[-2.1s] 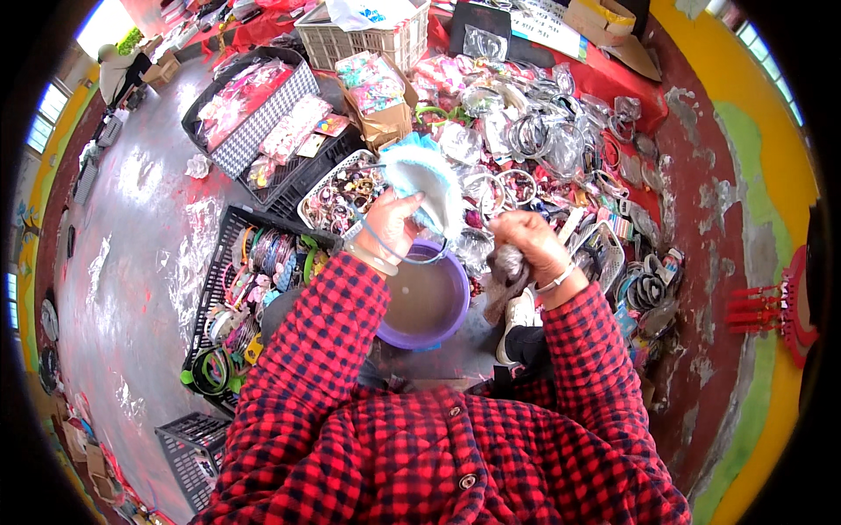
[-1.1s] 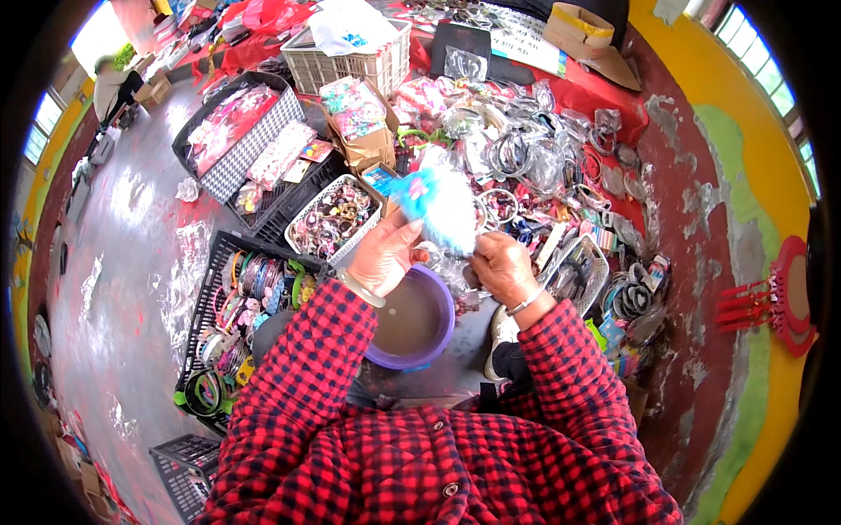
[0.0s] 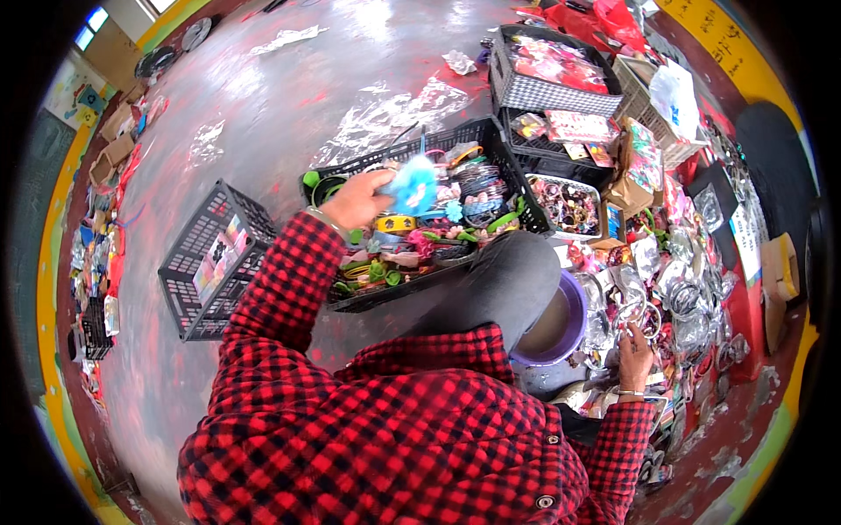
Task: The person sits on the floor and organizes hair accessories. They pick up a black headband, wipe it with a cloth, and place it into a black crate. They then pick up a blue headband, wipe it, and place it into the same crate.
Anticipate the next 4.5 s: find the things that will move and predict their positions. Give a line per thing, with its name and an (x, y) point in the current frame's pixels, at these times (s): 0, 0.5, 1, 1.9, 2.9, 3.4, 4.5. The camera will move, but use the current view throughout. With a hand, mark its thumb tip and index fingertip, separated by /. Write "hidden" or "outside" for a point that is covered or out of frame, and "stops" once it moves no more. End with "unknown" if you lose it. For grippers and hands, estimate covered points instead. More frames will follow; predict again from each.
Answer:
fluffy blue and white headband: (413, 185) (339, 204) (331, 214) (331, 212) hidden hidden (329, 207)
left hand: (389, 200)/(400, 185) (324, 195)/(330, 195) (321, 204)/(326, 203) (322, 203)/(323, 202) (324, 202)/(321, 202) (340, 201)/(342, 200) (327, 191)/(309, 206)
right hand: (623, 337)/(629, 323) (605, 348)/(609, 340) (597, 353)/(599, 348) (591, 353)/(593, 349) stops

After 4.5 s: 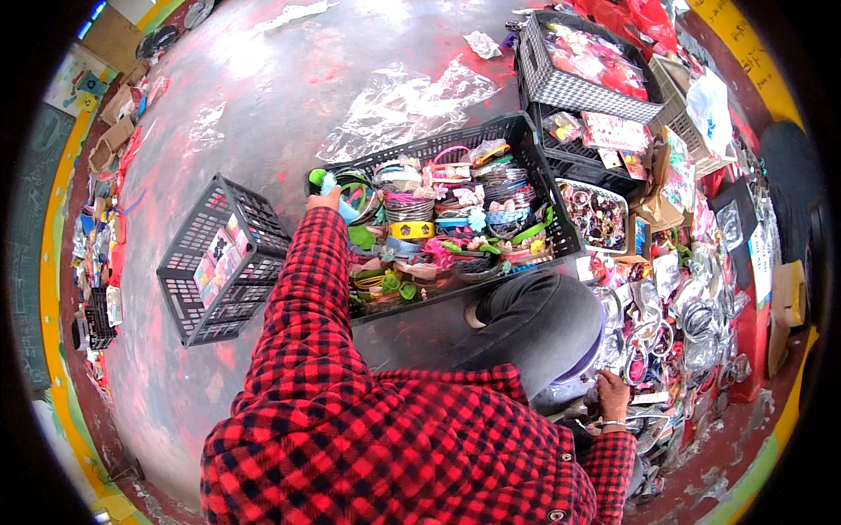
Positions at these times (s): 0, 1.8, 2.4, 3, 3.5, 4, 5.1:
fluffy blue and white headband: (342, 203) (346, 206) (405, 207) (463, 146) hidden hidden (452, 164)
left hand: (340, 187)/(319, 201) (340, 203)/(326, 203) (389, 187)/(392, 185) (447, 160)/(443, 136) (446, 157)/(445, 147) (443, 170)/(452, 152) (437, 176)/(443, 161)
right hand: (601, 379)/(602, 374) (602, 384)/(602, 378) (628, 399)/(626, 388) stops

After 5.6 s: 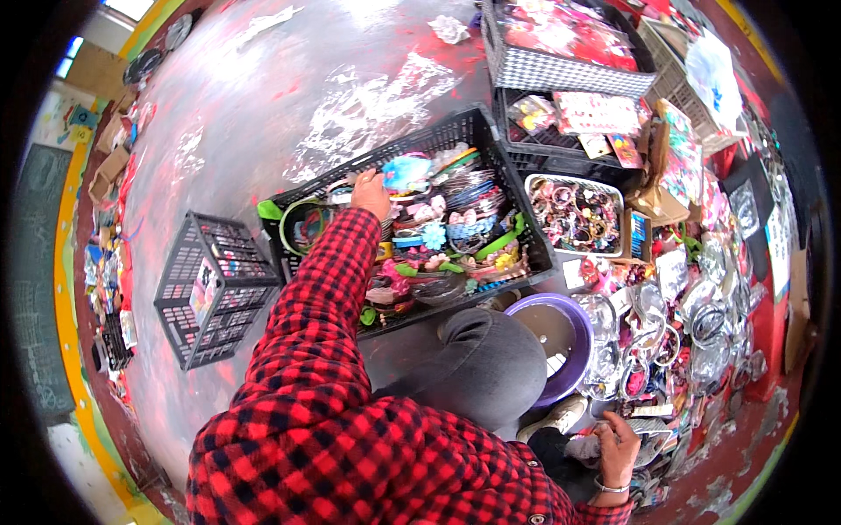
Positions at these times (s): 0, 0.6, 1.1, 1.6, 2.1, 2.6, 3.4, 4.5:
wide green and black headband: (306, 224) (306, 224) (308, 219) (338, 211) (439, 132) (461, 137) (464, 134) (468, 148)
left hand: (378, 189)/(379, 175) (299, 236)/(285, 234) (299, 230)/(298, 225) (328, 218)/(331, 196) (426, 161)/(425, 134) (443, 156)/(445, 136) (445, 141)/(450, 132) (444, 165)/(456, 137)

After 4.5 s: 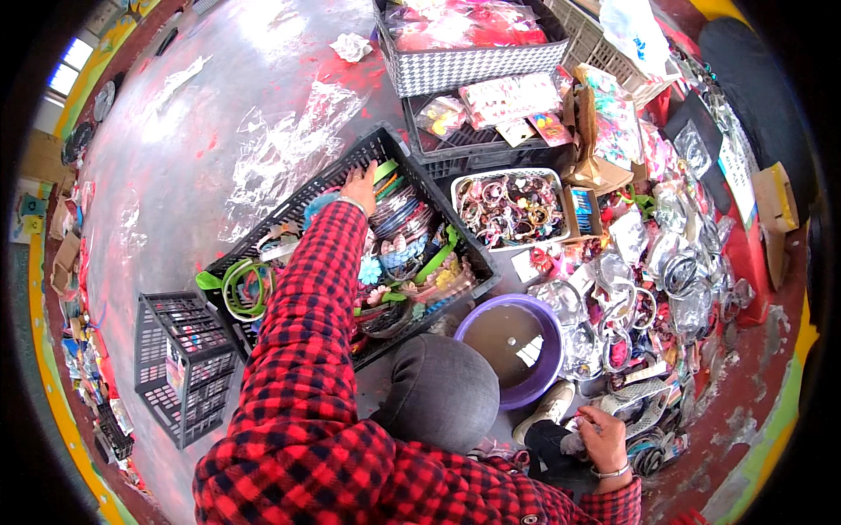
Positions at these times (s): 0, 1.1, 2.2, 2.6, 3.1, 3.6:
wide green and black headband: (384, 171) (368, 184) stops
light green headband bunch: (247, 287) (247, 287) (241, 302) (237, 332) (285, 324) (314, 319)
left hand: (367, 191)/(372, 161) (279, 265)/(274, 260) (236, 306)/(233, 301) (234, 294)/(242, 283) (287, 297)/(287, 282) (316, 322)/(312, 313)
right hand: (583, 423)/(585, 413) (595, 421)/(595, 409) (597, 414)/(599, 403) (596, 420)/(598, 407) stops

